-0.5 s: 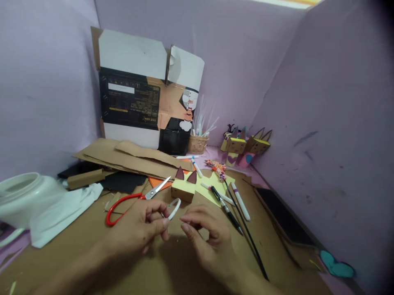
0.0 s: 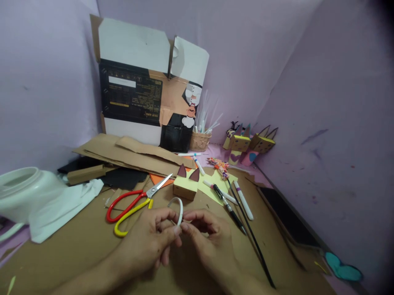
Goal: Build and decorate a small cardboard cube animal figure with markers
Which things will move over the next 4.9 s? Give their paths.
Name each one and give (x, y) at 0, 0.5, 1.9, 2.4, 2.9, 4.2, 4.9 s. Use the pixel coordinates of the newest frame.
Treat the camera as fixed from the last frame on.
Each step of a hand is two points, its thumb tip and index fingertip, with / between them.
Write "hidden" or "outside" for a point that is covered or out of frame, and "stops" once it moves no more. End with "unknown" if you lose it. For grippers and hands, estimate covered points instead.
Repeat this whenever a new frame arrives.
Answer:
left hand: (189, 229)/(182, 231) (186, 228)/(181, 230) (184, 228)/(180, 232) (185, 226)/(182, 230) (183, 228)/(180, 239) (174, 223)/(175, 230) (172, 227)/(172, 241)
right hand: (184, 223)/(180, 222) (184, 224)/(178, 218) (184, 225)/(180, 227) (186, 221)/(180, 220) (187, 225)/(183, 227) stops

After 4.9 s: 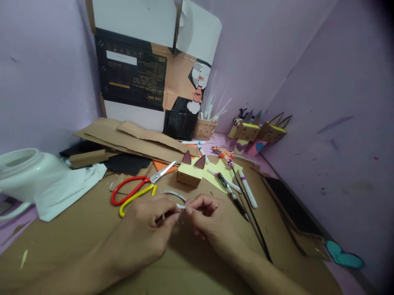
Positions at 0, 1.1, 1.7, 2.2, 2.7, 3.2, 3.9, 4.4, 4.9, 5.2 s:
right hand: (183, 210)/(189, 215) (184, 223)/(180, 230) (184, 228)/(178, 234) (183, 223)/(182, 230) (183, 224)/(183, 231) (185, 220)/(183, 228) (184, 222)/(182, 230) (184, 220)/(183, 229) (185, 221)/(182, 229) (185, 217)/(186, 224)

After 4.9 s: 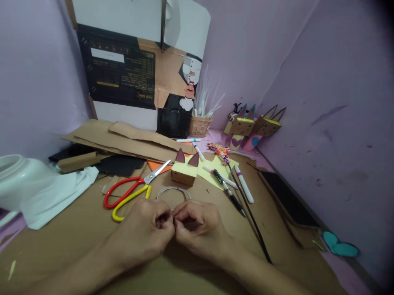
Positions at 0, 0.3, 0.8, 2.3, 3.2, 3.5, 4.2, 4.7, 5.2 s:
left hand: (165, 220)/(161, 233) (164, 217)/(165, 229) (172, 207)/(179, 209) (168, 204)/(176, 210) (170, 212)/(175, 215) (173, 213)/(174, 225) (168, 214)/(170, 230) (168, 215)/(168, 228) (170, 207)/(163, 224)
right hand: (178, 221)/(175, 230) (178, 218)/(179, 224) (176, 211)/(185, 210) (181, 214)/(180, 212) (178, 210)/(178, 213) (178, 215)/(173, 224) (177, 216)/(172, 225) (173, 219)/(175, 220) (181, 203)/(186, 214)

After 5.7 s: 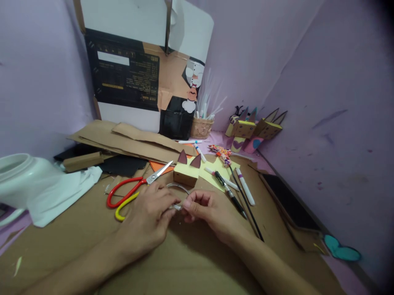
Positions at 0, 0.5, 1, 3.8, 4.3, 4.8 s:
thin white tape roll: (176, 197) (177, 202) (178, 201) (181, 209) (182, 208) (184, 198)
scissors with red and yellow handles: (145, 183) (145, 183) (145, 183) hidden hidden (124, 192)
left hand: (173, 207)/(180, 213) (173, 203)/(173, 212) (172, 202)/(173, 208) unknown
right hand: (182, 200)/(188, 209) (185, 199)/(191, 202) (188, 199)/(185, 192) (180, 214)/(185, 234) (180, 215)/(185, 235) (185, 206)/(189, 223)

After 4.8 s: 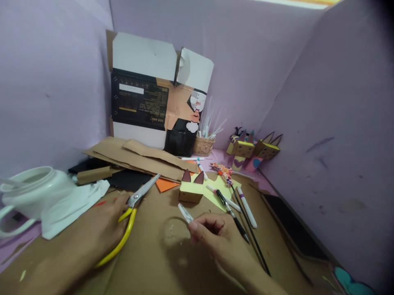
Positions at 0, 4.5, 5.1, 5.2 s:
thin white tape roll: (187, 216) (206, 133) stops
left hand: (123, 208)/(131, 199) (180, 207)/(176, 212) (189, 207)/(185, 215) (188, 208)/(184, 215)
right hand: (188, 224)/(191, 242) (200, 188)/(200, 189) (188, 218)/(189, 213) (187, 217)/(189, 217)

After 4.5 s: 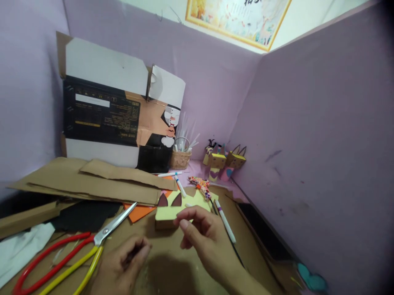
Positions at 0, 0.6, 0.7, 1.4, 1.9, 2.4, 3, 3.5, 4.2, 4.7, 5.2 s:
scissors with red and yellow handles: (91, 244) (91, 244) (91, 244) (91, 244) (91, 244) (91, 244) (98, 240) (83, 241) (121, 260) (152, 275) (158, 282)
small piece of white tape: hidden (166, 252) (163, 254) (166, 253) (164, 261) (165, 262) (167, 258) (173, 249) (216, 219) (200, 242) (191, 257)
left hand: (156, 246)/(151, 252) (166, 244)/(162, 253) (165, 245)/(161, 254) (161, 246)/(161, 247) (165, 260)/(157, 273) (165, 265)/(158, 280) (97, 271)/(107, 252) (70, 259)/(75, 241) unknown
right hand: (177, 220)/(177, 220) (166, 259)/(167, 249) (164, 259)/(167, 255) (170, 251)/(172, 261) (167, 257)/(178, 271) (160, 269)/(164, 266) (166, 259)/(169, 265) (172, 250)/(174, 255) (217, 222)/(215, 223) (200, 239)/(199, 244) (190, 259)/(191, 263)

